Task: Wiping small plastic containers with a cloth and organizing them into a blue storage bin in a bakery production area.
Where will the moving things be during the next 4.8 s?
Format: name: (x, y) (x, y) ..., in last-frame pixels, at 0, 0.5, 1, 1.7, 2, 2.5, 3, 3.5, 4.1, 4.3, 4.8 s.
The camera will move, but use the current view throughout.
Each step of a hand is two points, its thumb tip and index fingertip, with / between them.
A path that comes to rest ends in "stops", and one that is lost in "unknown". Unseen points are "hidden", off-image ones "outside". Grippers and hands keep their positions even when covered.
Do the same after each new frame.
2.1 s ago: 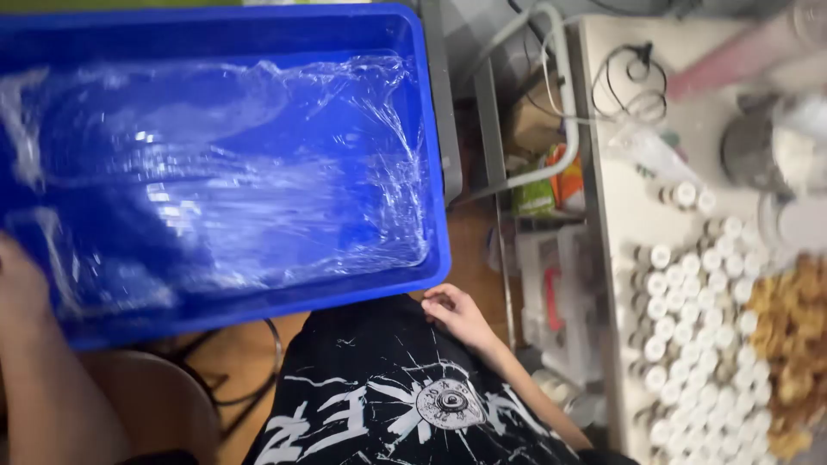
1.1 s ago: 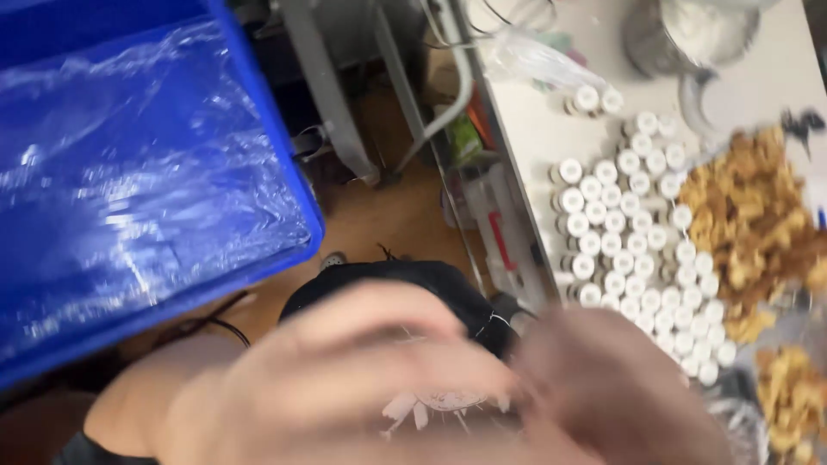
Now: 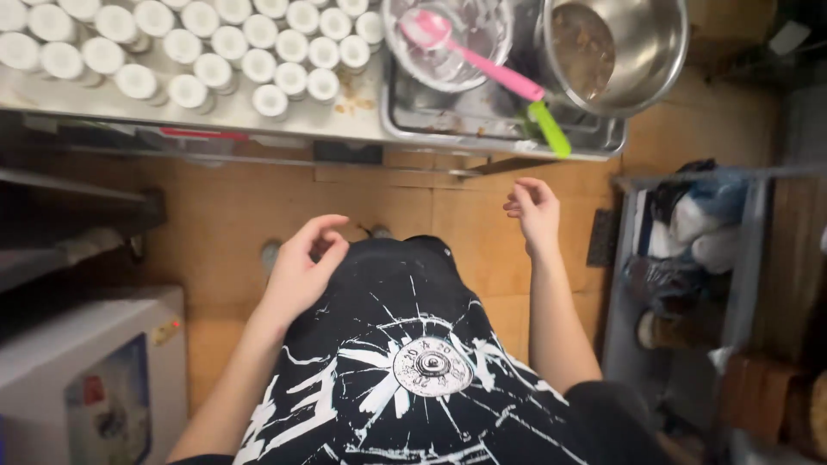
cream-smeared bowl with pink spatula: (447, 36) (447, 36) (450, 22) (472, 4) (403, 13) (82, 82) outside outside outside outside hidden
steel bowl with brown liquid: (614, 45) (614, 45) (605, 40) outside outside outside outside outside hidden hidden hidden
left hand: (342, 247)/(342, 223) (440, 129)/(439, 116) (409, 76)/(412, 82) (414, 64)/(436, 42) (352, 99)/(378, 64) outside/(83, 144) outside outside (92, 203)/(107, 199) (163, 212)/(175, 211) (366, 91)/(363, 89)
right hand: (517, 187)/(518, 182) (625, 123)/(597, 124) (645, 99)/(641, 101) (726, 21)/(736, 1) outside outside outside outside outside (375, 168)/(371, 171) (577, 94)/(582, 93)

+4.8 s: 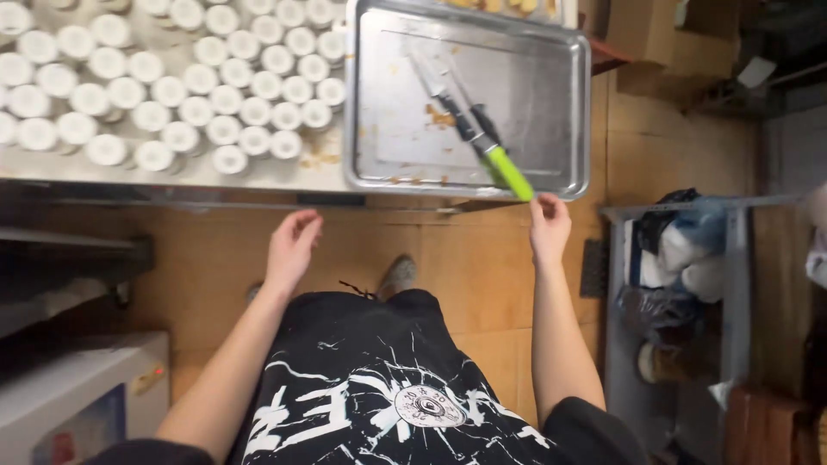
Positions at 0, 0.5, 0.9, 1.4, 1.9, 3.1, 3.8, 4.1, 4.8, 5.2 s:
deep metal tray with knives: (467, 101) (450, 125) (467, 134) (472, 139) (451, 87) stops
handful of round cake pieces: (415, 61) (415, 61) (415, 61) (415, 61) outside outside outside outside outside outside
left hand: (317, 222)/(316, 214) (336, 181)/(325, 188) (350, 200)/(333, 207) (363, 212)/(343, 220) (403, 0)/outside outside outside (388, 6)/outside outside outside
right hand: (539, 199)/(545, 195) (572, 160)/(567, 174) (598, 160)/(591, 179) (595, 161)/(600, 170) (423, 21)/outside outside outside outside outside outside

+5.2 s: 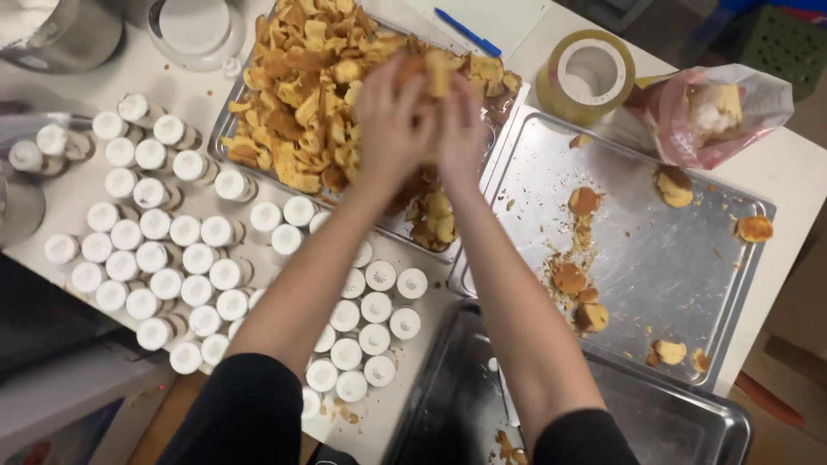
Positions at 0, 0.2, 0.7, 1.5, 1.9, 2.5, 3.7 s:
handful of round cake pieces: (424, 90) (397, 96) (435, 144) (435, 144) (435, 144) (435, 144) (403, 96)
left hand: (432, 102)/(423, 70) (402, 116)/(403, 77) (433, 167)/(436, 114) (617, 299)/(637, 276) (610, 330)/(605, 309) (637, 253)/(628, 232) (405, 52)/(382, 9)
right hand: (448, 96)/(448, 77) (410, 105)/(427, 80) (483, 176)/(501, 150) (637, 291)/(656, 258) (717, 237)/(792, 212) (646, 222)/(669, 194) (413, 82)/(415, 48)

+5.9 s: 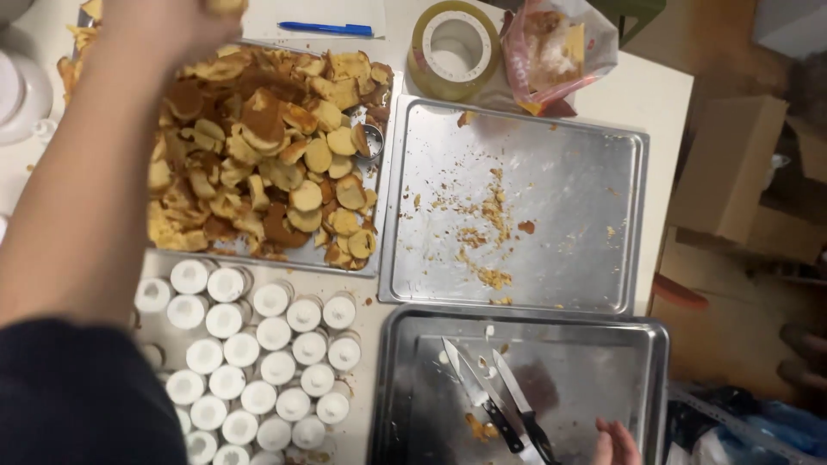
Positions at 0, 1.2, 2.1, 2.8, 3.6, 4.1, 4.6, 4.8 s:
deep metal tray with knives: (521, 391) (509, 422) (526, 279) (463, 212) stops
left hand: (227, 54)/(201, 25) outside/(352, 449) (416, 303)/(366, 285) outside/(443, 464) outside outside outside outside
right hand: (607, 435)/(618, 429) (662, 416)/(669, 410) (651, 305)/(650, 308) (663, 445)/(644, 453) outside outside outside outside

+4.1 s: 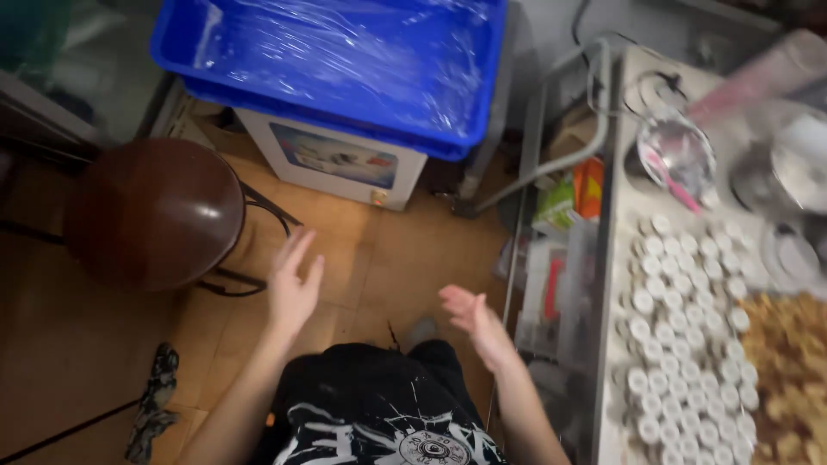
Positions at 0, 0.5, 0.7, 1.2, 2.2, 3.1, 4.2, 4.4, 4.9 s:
blue plastic bin lined with film: (333, 62) (334, 82) (334, 90) (432, 163) outside outside stops
small white-lidded plastic jar: outside outside outside outside outside (680, 380) (700, 397) (708, 397) (681, 365)
left hand: (323, 258)/(313, 231) (173, 56)/(118, 33) (160, 64)/(128, 59) (210, 88)/(194, 89) outside/(651, 464) (659, 392)/(657, 358) (668, 400)/(668, 371) (668, 394)/(671, 364) (638, 371)/(640, 346)
right hand: (481, 291)/(454, 283) (474, 128)/(482, 122) (469, 130)/(481, 127) (581, 290)/(592, 278) outside outside outside outside outside

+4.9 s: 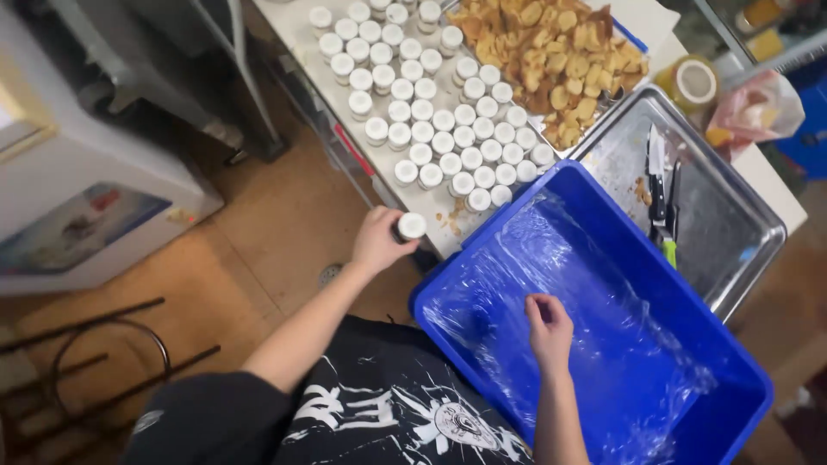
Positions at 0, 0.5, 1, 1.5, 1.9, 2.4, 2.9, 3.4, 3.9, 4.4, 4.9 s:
small white-lidded plastic jar: (410, 227) (441, 213) (448, 213) stops
green and purple cloth: hidden hidden hidden hidden hidden hidden outside outside outside outside (294, 280)
left hand: (416, 243)/(403, 223) (435, 242)/(432, 214) (282, 228)/(287, 228) (279, 205)/(283, 172) (222, 238)/(219, 237) (224, 245)/(225, 257) (224, 234)/(222, 240) (179, 189)/(178, 193) outside outside (263, 199)/(272, 190)
right hand: (530, 307)/(530, 306) (507, 321)/(506, 321) (357, 219)/(347, 223) (309, 165)/(271, 171) (327, 180)/(323, 185) (652, 179)/(661, 175) (607, 129)/(604, 127) (458, 107)/(455, 106) (474, 160)/(472, 157) (456, 129)/(455, 123) (282, 248)/(287, 235)

